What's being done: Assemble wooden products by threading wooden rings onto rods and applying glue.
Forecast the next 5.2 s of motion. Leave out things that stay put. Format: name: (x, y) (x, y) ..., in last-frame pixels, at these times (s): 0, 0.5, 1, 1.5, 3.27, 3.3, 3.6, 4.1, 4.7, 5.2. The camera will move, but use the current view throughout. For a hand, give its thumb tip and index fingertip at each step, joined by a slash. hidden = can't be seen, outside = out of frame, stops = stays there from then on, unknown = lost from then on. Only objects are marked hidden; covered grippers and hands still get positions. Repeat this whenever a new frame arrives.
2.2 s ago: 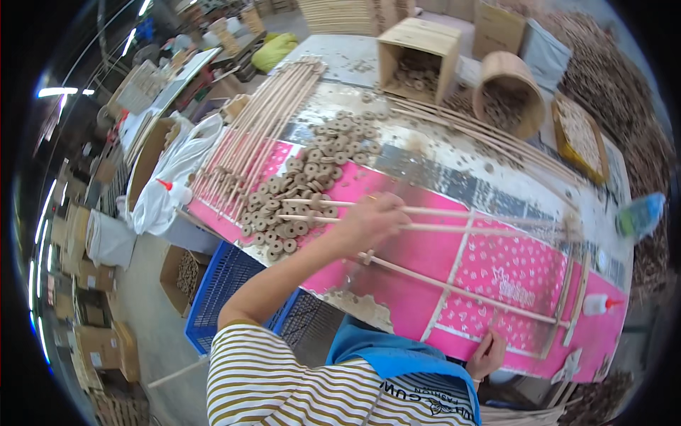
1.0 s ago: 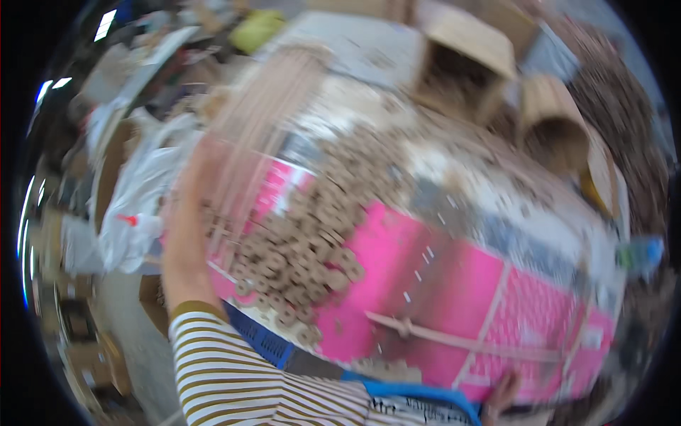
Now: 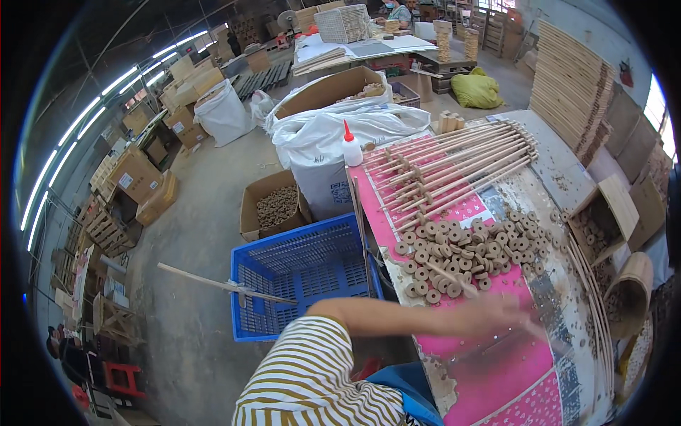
wooden rod with rings: (498, 309) (441, 124) (437, 131) (437, 131) hidden hidden hidden hidden hidden hidden
bunch of ball-tipped wooden rods: (596, 314) (596, 314) (596, 314) (596, 314) (562, 318) (560, 316) (525, 333) (522, 324) (472, 352) (454, 338)
white cloth glove with blue cuff: hidden hidden hidden hidden hidden hidden outside (573, 424) hidden hidden
left hand: (505, 320)/(521, 317) (412, 135)/(421, 129) (426, 136)/(431, 134) (418, 136)/(421, 126) (511, 346)/(528, 332) (504, 348)/(518, 332) (469, 367)/(477, 357) (465, 358)/(473, 345) (462, 377)/(468, 360) (438, 370)/(443, 352)

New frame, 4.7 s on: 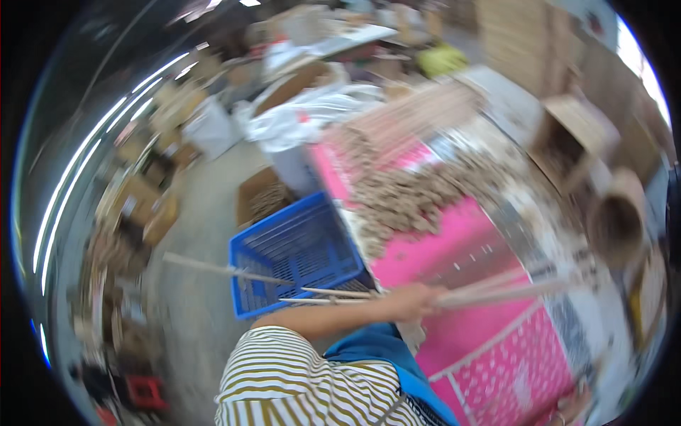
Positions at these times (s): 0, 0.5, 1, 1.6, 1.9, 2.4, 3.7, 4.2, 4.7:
bunch of ball-tipped wooden rods: (452, 297) (429, 284) (419, 270) (395, 214) (397, 222) (401, 223) (506, 347) (506, 357) (501, 358)
white cloth glove with blue cuff: hidden hidden (534, 351) (449, 267) (524, 226) (403, 284) outside stops
left hand: (432, 314)/(437, 298) (401, 305)/(406, 288) (386, 292)/(392, 276) (363, 265)/(367, 253) (364, 270)/(369, 259) (372, 268)/(376, 259) (501, 324)/(525, 336) (498, 344)/(524, 338) (509, 339)/(516, 337)
right hand: (575, 390)/(583, 383) (588, 374)/(595, 370) (546, 338)/(555, 331) (451, 272)/(455, 263) (530, 220)/(533, 216) (401, 294)/(401, 283) outside outside (513, 425)/(523, 422)

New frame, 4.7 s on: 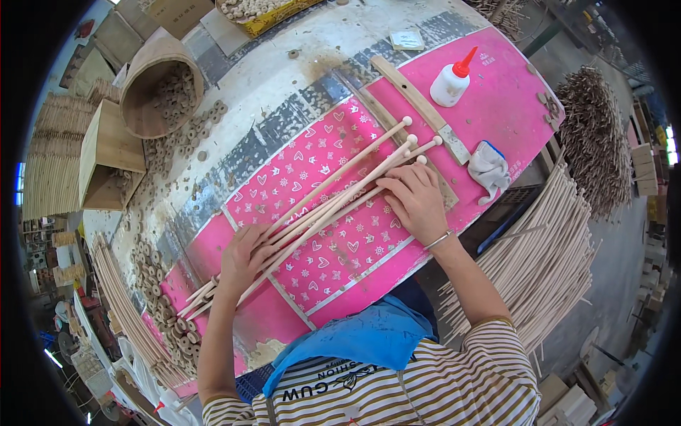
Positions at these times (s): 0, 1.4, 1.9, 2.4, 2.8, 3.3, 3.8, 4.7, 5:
white glue bottle with red nozzle: (450, 83) (450, 83) (450, 83) (450, 83) (450, 83) (450, 83) (450, 83) (452, 128) (450, 155)
left hand: (267, 243)/(267, 230) (269, 225)/(270, 204) (262, 245)/(262, 224) (273, 264)/(262, 228) (262, 258)/(269, 236) (261, 255)/(267, 240) (263, 249)/(273, 224) (324, 237)/(300, 197) unknown
right hand: (389, 196)/(383, 185) (407, 158)/(403, 150) (431, 139)/(428, 129) (421, 178)/(417, 168) (432, 166)/(429, 163) (448, 151)/(440, 140) (449, 142)/(445, 128) (454, 145)/(463, 111) (458, 167)/(466, 139)

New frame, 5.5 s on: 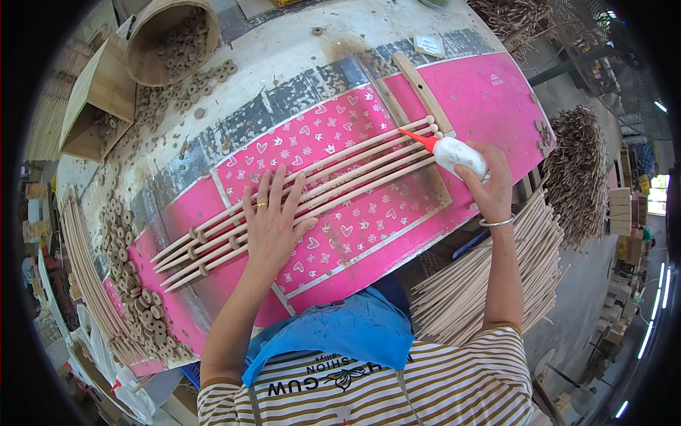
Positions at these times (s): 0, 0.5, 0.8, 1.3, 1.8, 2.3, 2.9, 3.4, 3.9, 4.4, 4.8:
white glue bottle with red nozzle: (456, 157) (455, 160) (455, 160) (453, 164) (458, 171) (462, 180) (464, 190) (459, 198) (463, 208) (460, 189) (451, 168)
right hand: (460, 167)/(472, 146) (457, 169)/(471, 150) (457, 170)/(471, 150) (455, 173)/(468, 154) (459, 181)/(472, 162) (462, 190)/(475, 173) (464, 201)/(474, 183) (459, 207)/(472, 189) (462, 217)/(476, 201) (458, 199)/(471, 182) (451, 176)/(467, 159)

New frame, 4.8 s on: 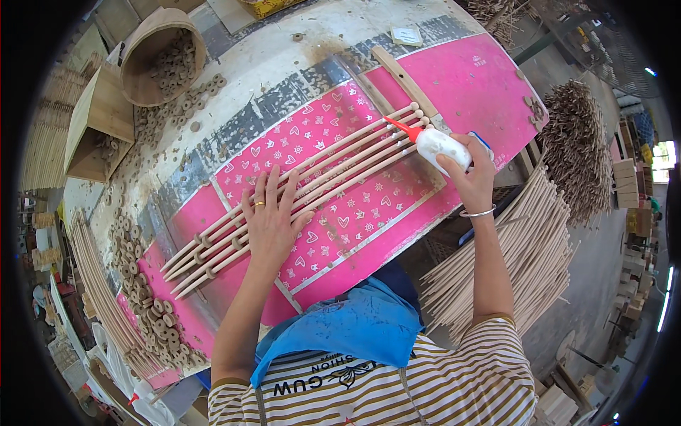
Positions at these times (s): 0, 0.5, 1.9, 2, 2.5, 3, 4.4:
ball-tipped wooden rod: (301, 209) (301, 209) (301, 209) (301, 209) (403, 207) (342, 249) (310, 254)
white glue bottle with red nozzle: (439, 149) (479, 95) (451, 77) stops
small wooden ring: (210, 273) (210, 273) hidden hidden hidden (312, 282) (382, 200)
right hand: (441, 158)/(455, 140) (473, 103)/(474, 96) (302, 255)/(298, 246) (300, 255)/(296, 242) (392, 209)/(373, 217) (317, 269)/(305, 263) (382, 201)/(372, 192)

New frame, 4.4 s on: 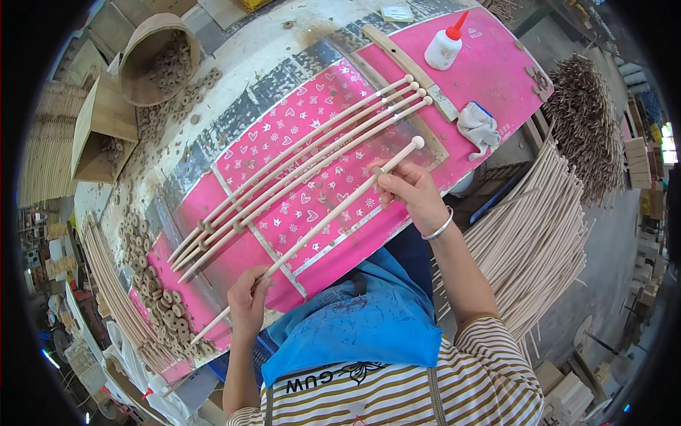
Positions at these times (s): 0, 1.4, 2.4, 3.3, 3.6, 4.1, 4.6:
ball-tipped wooden rod: (311, 233) (321, 195) (313, 201) (306, 197) stops
ball-tipped wooden rod: (301, 180) (301, 180) (301, 180) (307, 221) (309, 234) (311, 242) (316, 239)
small wooden ring: (380, 173) (410, 126) stops
small wooden ring: (238, 227) (238, 227) hidden (263, 263) (300, 239) (387, 178) (395, 173)
left hand: (269, 280)/(267, 270) (296, 216)/(294, 203) (259, 213)/(261, 202) (265, 270)/(263, 261) (302, 250)/(296, 243) (300, 259)/(296, 249) (307, 252)/(304, 242)
right hand: (380, 174)/(371, 167) (410, 136)/(419, 125) (416, 149)/(416, 138) (330, 189)/(322, 201) (306, 236)/(298, 228) (381, 173)/(375, 169) (399, 175)/(390, 171)

